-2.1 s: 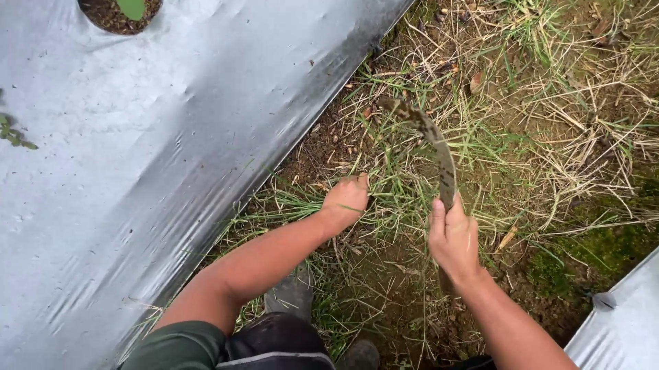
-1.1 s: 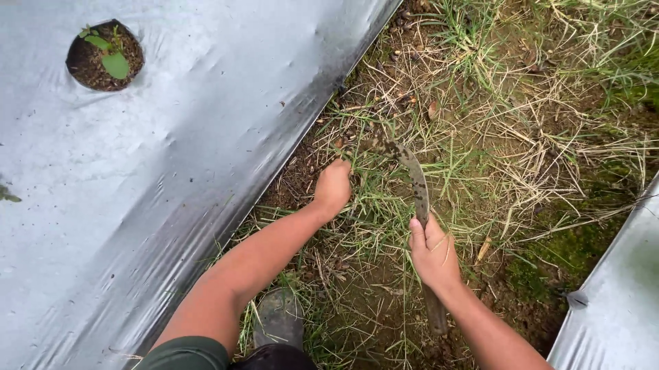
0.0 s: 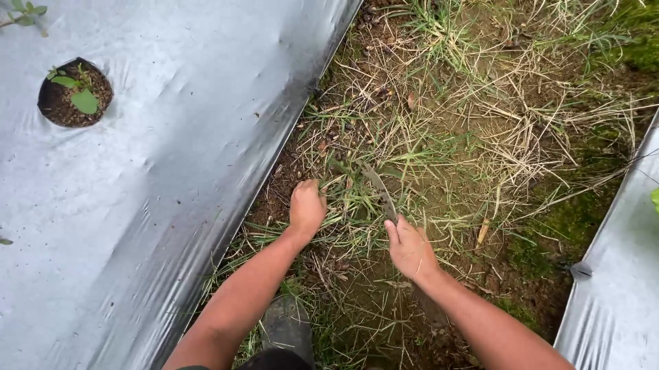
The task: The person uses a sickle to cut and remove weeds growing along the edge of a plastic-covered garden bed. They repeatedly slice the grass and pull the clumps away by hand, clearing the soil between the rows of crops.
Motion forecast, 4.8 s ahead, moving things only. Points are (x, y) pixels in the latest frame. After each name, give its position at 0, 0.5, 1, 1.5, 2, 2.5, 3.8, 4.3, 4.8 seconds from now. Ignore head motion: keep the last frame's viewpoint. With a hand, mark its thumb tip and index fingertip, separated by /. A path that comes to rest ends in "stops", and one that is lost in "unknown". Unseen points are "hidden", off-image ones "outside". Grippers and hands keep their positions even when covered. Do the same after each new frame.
curved sickle with wooden handle: (390, 211) (389, 214) (387, 214) (408, 209) (393, 216) (406, 239) (354, 292) (368, 324) (397, 294)
clump of long green grass: (350, 203) (349, 204) (349, 212) (354, 214) (347, 221) (363, 246) (351, 225) (364, 234) (366, 218)
left hand: (324, 194)/(319, 189) (322, 195)/(319, 193) (324, 211)/(321, 205) (321, 218)/(320, 213) (318, 238)/(317, 233) (338, 307)/(342, 288) (313, 210)/(310, 216) (331, 208)/(338, 207) (317, 231)/(307, 223)
right hand: (388, 222)/(388, 231) (386, 226)/(382, 242) (388, 228)/(386, 237) (401, 222)/(393, 236) (396, 234)/(391, 238) (417, 250)/(412, 249) (350, 289)/(345, 265) (348, 298)/(366, 330) (421, 314)/(401, 283)

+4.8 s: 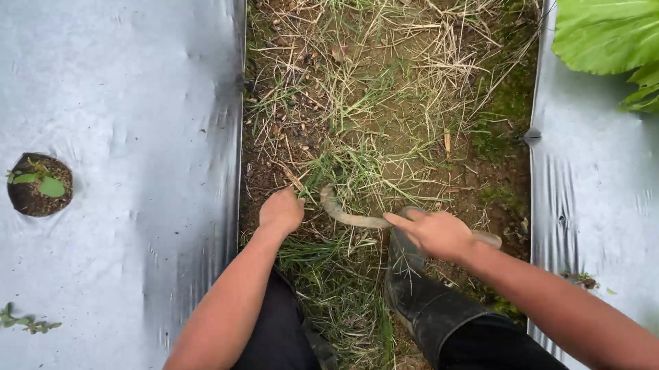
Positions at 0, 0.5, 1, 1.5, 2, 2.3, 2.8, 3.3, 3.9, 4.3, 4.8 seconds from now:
curved sickle with wooden handle: (383, 223) (449, 281) (513, 249) (467, 229) (448, 226) (450, 225) (445, 223) (456, 226) (438, 233) (444, 235) (454, 214)
clump of long green grass: (342, 173) (342, 173) (343, 175) (345, 176) (324, 180) (315, 180) (321, 182) (326, 181) (333, 187) (349, 187) (330, 159)
left hand: (303, 204)/(292, 201) (350, 218)/(344, 241) (404, 200)/(412, 189) (395, 186)/(399, 173) (367, 192)/(360, 191) (355, 194)/(356, 183) (363, 192)/(351, 193) (366, 190)/(354, 194) (366, 215)/(356, 219) (378, 263)/(369, 246) (373, 180)/(377, 157)
right hand: (408, 229)/(383, 213) (469, 290)/(441, 281) (498, 259)/(495, 241) (467, 245)/(455, 239) (448, 236)/(441, 240) (449, 235)/(444, 236) (442, 235)/(436, 239) (451, 233)/(444, 239) (436, 248)/(434, 247) (441, 247)/(441, 253) (444, 224)/(435, 235)

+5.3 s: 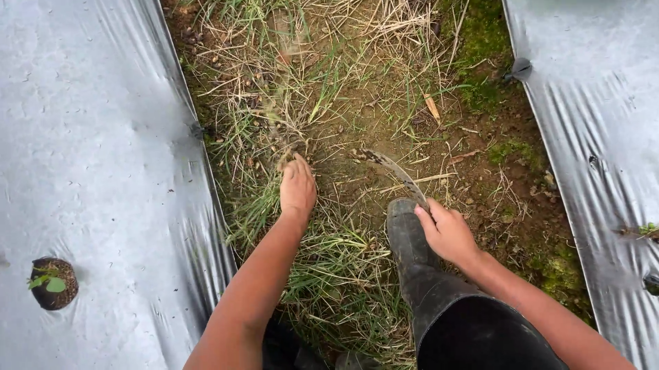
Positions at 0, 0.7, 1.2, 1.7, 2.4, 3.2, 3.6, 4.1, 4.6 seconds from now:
curved sickle with wooden handle: (421, 199) (392, 174) (433, 173) (376, 175) (369, 180) (384, 165) (370, 183) (362, 173) (375, 195)
clump of long green grass: (268, 211) (283, 209) (325, 269) stops
left hand: (308, 181)/(297, 160) (340, 192)/(345, 172) (314, 178)/(299, 164) (307, 191)/(303, 195) (302, 197)/(302, 199) (302, 197)/(302, 200) (299, 201)/(300, 201) (302, 205)/(302, 206) (316, 232)/(315, 235)
right hand: (419, 214)/(419, 215) (389, 188)/(390, 188) (428, 185)/(422, 192) (377, 188)/(372, 190) (370, 195)/(369, 200) (380, 178)/(378, 188) (374, 200)/(369, 203) (361, 187)/(360, 189) (379, 212)/(383, 205)

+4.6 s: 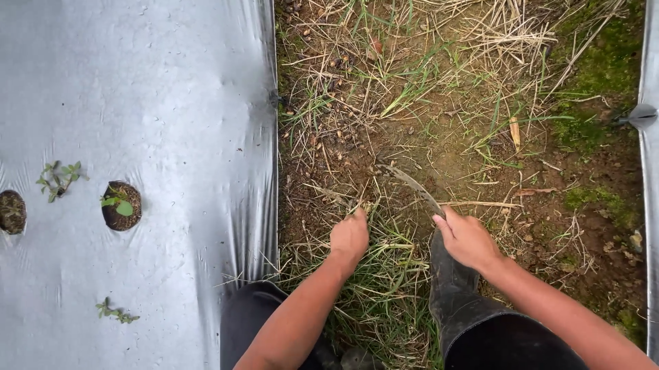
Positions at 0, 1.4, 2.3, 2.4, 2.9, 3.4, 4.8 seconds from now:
curved sickle with wooden handle: (436, 208) (434, 204) (418, 210) (412, 207) (415, 220) (445, 251) (565, 217)
clump of long green grass: (379, 272) (379, 272) (374, 280) (373, 279) (373, 296) (372, 310) (413, 296)
small tuft of thin green weeds: (492, 136) (492, 136) (492, 136) (492, 136) (492, 136) (492, 136) (473, 132)
left hand: (362, 226)/(359, 229) (368, 193)/(364, 196) (377, 245)/(368, 246) (375, 246)/(367, 247) (380, 276)/(371, 275) (384, 301)/(377, 305) (474, 154)/(467, 149)
right hand: (437, 225)/(439, 219) (434, 222)/(437, 225) (420, 222)/(426, 225) (412, 218)/(418, 219) (423, 227)/(425, 230) (463, 254)/(462, 255) (556, 227)/(532, 230)

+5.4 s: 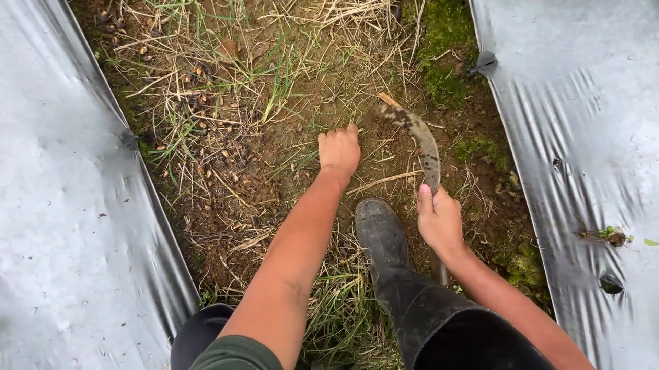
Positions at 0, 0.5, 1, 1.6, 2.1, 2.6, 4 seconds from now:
curved sickle with wooden handle: (431, 177) (431, 178) (427, 181) (447, 208) (462, 218) (462, 216) (470, 184)
small tuft of thin green weeds: (345, 129) (342, 131) (343, 134) (346, 161) (381, 148) (392, 150) (401, 122)
left hand: (348, 140)/(351, 142) (347, 143)/(350, 144) (345, 144)/(348, 146) (366, 169)/(351, 166) (384, 160)/(376, 155) (394, 165)/(387, 151) (400, 133)/(395, 126)
right hand: (423, 185)/(415, 207) (422, 187)/(415, 211) (423, 191)/(414, 212) (442, 213)/(433, 234) (453, 224)/(446, 246) (453, 223)/(444, 246) (461, 189)/(450, 211)

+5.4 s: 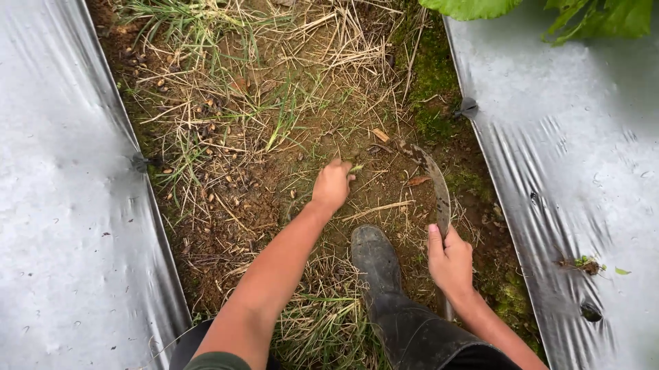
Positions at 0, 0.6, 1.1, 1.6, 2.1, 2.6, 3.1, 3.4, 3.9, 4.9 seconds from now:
curved sickle with wooden handle: (444, 218) (377, 229) (328, 220) (248, 153) (156, 84) (139, 70) (142, 68) (137, 50) (236, 81) (281, 133)
clump of long green grass: (324, 324) (320, 343) (288, 337) (288, 337) (288, 337) (288, 337) (288, 337) (288, 337) hidden hidden
left hand: (354, 179)/(349, 177) (333, 322)/(312, 281) (117, 221)/(68, 196) (116, 208)/(57, 182) (107, 203)/(57, 178) (102, 198)/(60, 177) (99, 200)/(69, 179) (101, 202)/(71, 180) (118, 206)/(75, 182) (216, 180)/(213, 173)
right hand: (433, 225)/(427, 247) (377, 241)/(384, 252) (346, 261)/(328, 210) (264, 181)/(249, 145) (152, 99)/(170, 96) (126, 74)/(154, 79) (133, 77)/(158, 86) (123, 55)/(152, 66) (232, 92)/(243, 93) (282, 147)/(283, 151)

